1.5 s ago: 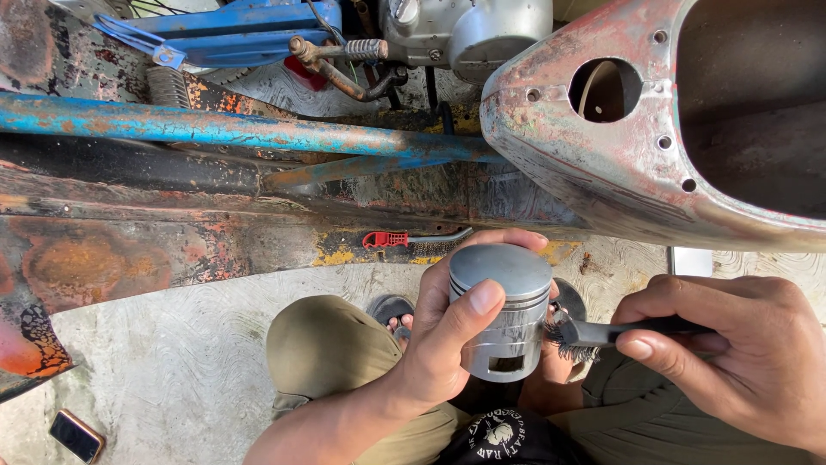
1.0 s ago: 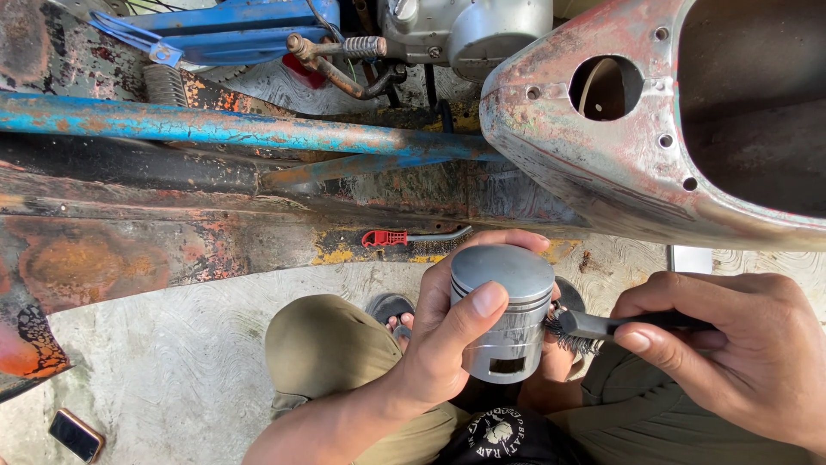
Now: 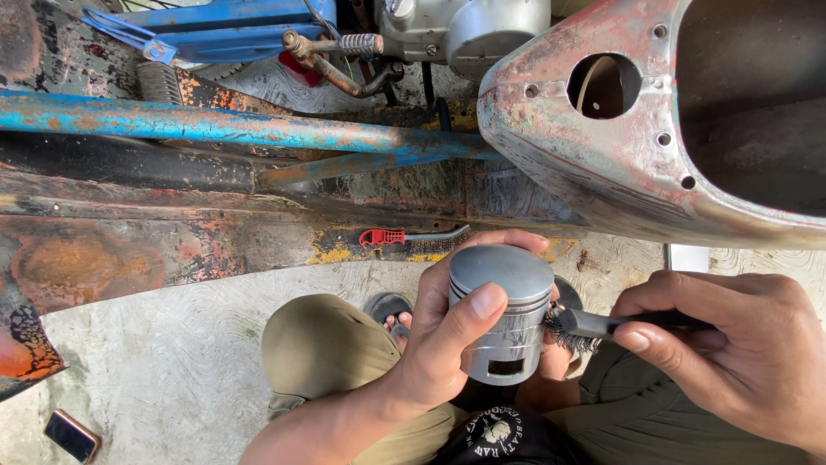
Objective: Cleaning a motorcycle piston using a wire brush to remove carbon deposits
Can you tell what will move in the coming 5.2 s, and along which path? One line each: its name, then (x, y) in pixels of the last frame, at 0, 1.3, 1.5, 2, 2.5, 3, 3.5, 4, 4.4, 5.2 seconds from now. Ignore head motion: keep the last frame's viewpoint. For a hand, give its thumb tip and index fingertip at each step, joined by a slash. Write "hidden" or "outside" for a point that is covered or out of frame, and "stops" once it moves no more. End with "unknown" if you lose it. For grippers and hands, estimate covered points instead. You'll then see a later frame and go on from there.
black-handled wire brush: (614, 325) (605, 333) (619, 328) (619, 343) (620, 337) (620, 331) (621, 337) (620, 331) (617, 330) (634, 324)
left hand: (496, 293)/(540, 251) (525, 291)/(539, 244) (511, 293)/(544, 250) (493, 300)/(541, 248) (496, 307)/(545, 252) (496, 306)/(544, 252) (496, 306)/(547, 253) (504, 299)/(545, 253) (518, 293)/(546, 252) (495, 282)/(532, 240)
right hand: (624, 330)/(621, 319) (613, 339)/(608, 326) (627, 331)/(623, 326) (630, 346)/(618, 339) (630, 339)/(619, 330) (628, 328)/(623, 328) (632, 337)/(622, 329) (628, 331)/(623, 331) (622, 331)/(618, 328) (641, 323)/(636, 321)

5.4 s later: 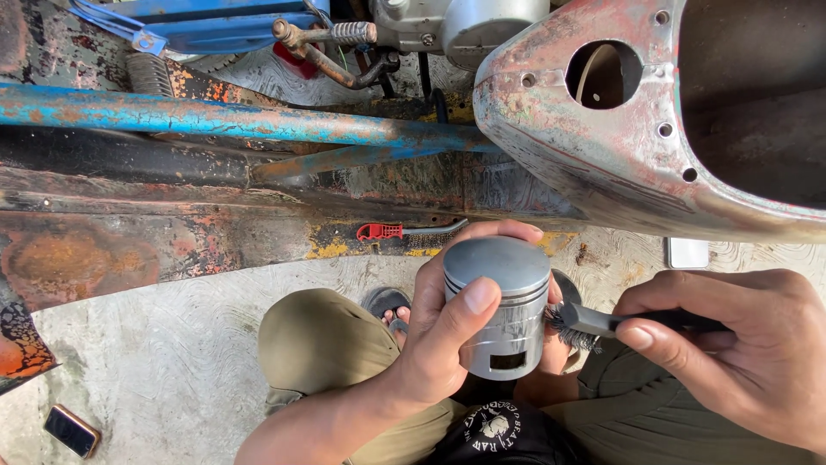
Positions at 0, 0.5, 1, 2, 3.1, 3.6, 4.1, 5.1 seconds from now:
silver motorcycle piston: (499, 306) (508, 305) (512, 295) (503, 297) (526, 302) (519, 304) (513, 298) (506, 282)
black-handled wire brush: (617, 324) (616, 323) (606, 334) (640, 310) (628, 329) (611, 342) (642, 297) (620, 326)
left hand: (489, 287)/(534, 241) (518, 303)/(540, 241) (532, 304)/(528, 230) (457, 253)/(526, 226) (498, 294)/(537, 229) (488, 279)/(534, 234) (476, 260)/(526, 222) (493, 256)/(526, 221)
right hand: (623, 327)/(619, 324) (623, 325)/(619, 320) (602, 344)/(606, 329) (636, 316)/(639, 305) (609, 342)/(628, 318) (592, 356)/(613, 328) (637, 304)/(649, 281) (609, 339)/(617, 314)

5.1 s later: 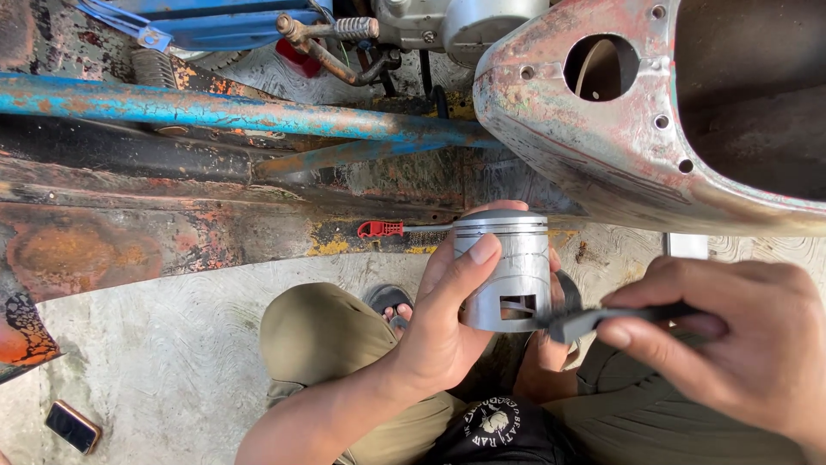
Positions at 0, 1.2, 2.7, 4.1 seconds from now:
silver motorcycle piston: (503, 271) (519, 305) (522, 294) (526, 307)
black-handled wire brush: (616, 315) (643, 288) (641, 291) (652, 272)
left hand: (490, 246)/(523, 212) (523, 301)/(549, 243) (575, 330)/(524, 232) (581, 354)/(545, 257)
right hand: (605, 328)/(613, 304) (633, 295)/(640, 280) (632, 304)/(645, 281) (639, 278)/(654, 266)

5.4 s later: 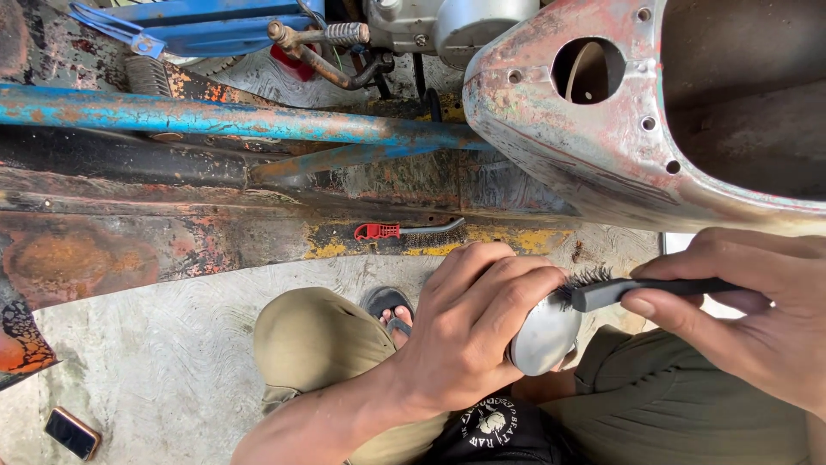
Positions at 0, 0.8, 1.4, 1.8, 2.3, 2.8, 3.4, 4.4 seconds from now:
silver motorcycle piston: (539, 332) (539, 332) (543, 315) (534, 306) (520, 309) (522, 330) (542, 342) (540, 324)
black-handled wire brush: (638, 287) (627, 301) (606, 319) (603, 321) (601, 344) (621, 349) (628, 295) (634, 285)
left hand: (562, 319)/(558, 271) (553, 316)/(557, 270) (573, 339)/(549, 263) (573, 329)/(537, 250) (558, 325)/(529, 251) (573, 364)/(541, 270) (579, 362)/(555, 278) (554, 324)/(541, 249)
right hand: (631, 296)/(636, 278) (609, 323)/(622, 296) (598, 331)/(610, 303) (597, 330)/(616, 305) (595, 362)/(602, 327) (620, 372)/(610, 330) (619, 299)/(621, 290) (629, 285)/(630, 281)

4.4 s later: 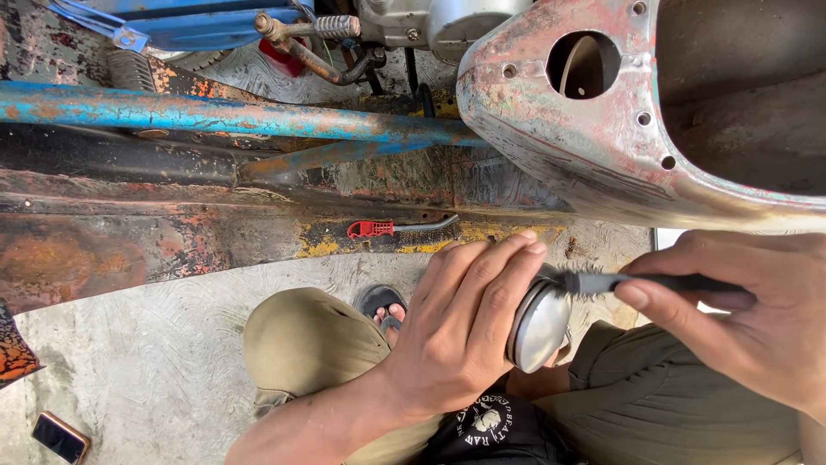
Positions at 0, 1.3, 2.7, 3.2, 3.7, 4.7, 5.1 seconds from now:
silver motorcycle piston: (536, 324) (535, 306) (537, 310) (537, 311) (537, 307) (534, 304) (527, 305)
black-handled wire brush: (629, 283) (605, 302) (614, 281) (602, 307) (589, 325) (579, 342) (578, 349)
left hand: (550, 325)/(536, 248) (554, 310)/(523, 251) (557, 304)/(529, 255) (564, 313)/(528, 256) (559, 305)/(529, 249) (572, 319)/(534, 248) (560, 320)/(536, 253)
right hand: (624, 284)/(624, 279) (599, 312)/(608, 297) (601, 289)/(611, 283) (593, 324)/(595, 304) (585, 344)/(589, 319) (578, 362)/(577, 328) (582, 371)/(578, 333)

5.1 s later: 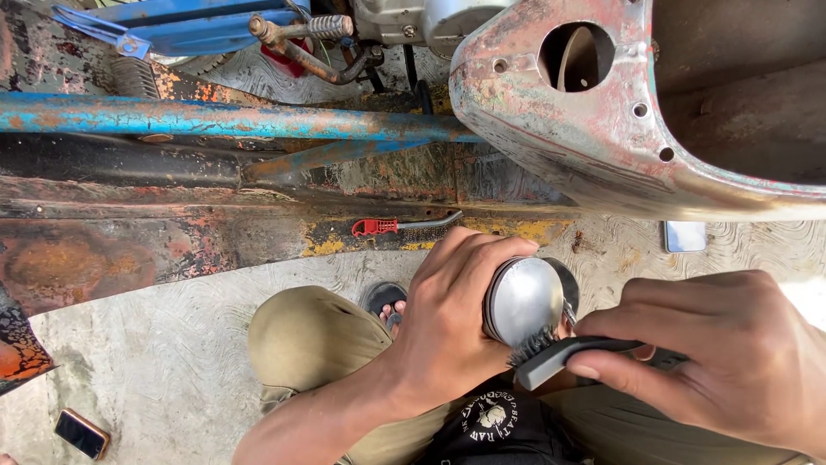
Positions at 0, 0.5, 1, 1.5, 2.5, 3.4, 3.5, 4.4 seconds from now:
silver motorcycle piston: (523, 302) (516, 312) (513, 311) (521, 317) (535, 329) (535, 334) (534, 333) (537, 342)
black-handled wire brush: (576, 346) (619, 293) (602, 326) (614, 292) (615, 302) (615, 292) (612, 323) (629, 332)
left hand: (556, 317)/(530, 250) (568, 333)/(536, 257) (571, 345)/(529, 255) (567, 339)/(537, 261) (573, 345)/(557, 275) (571, 344)/(554, 272) (566, 336)/(555, 273) (549, 336)/(555, 281)
right hand: (579, 369)/(575, 330) (609, 301)/(605, 278) (605, 346)/(588, 317) (614, 305)/(605, 284) (614, 312)/(611, 297) (613, 305)/(611, 280) (609, 333)/(600, 317) (638, 346)/(613, 315)

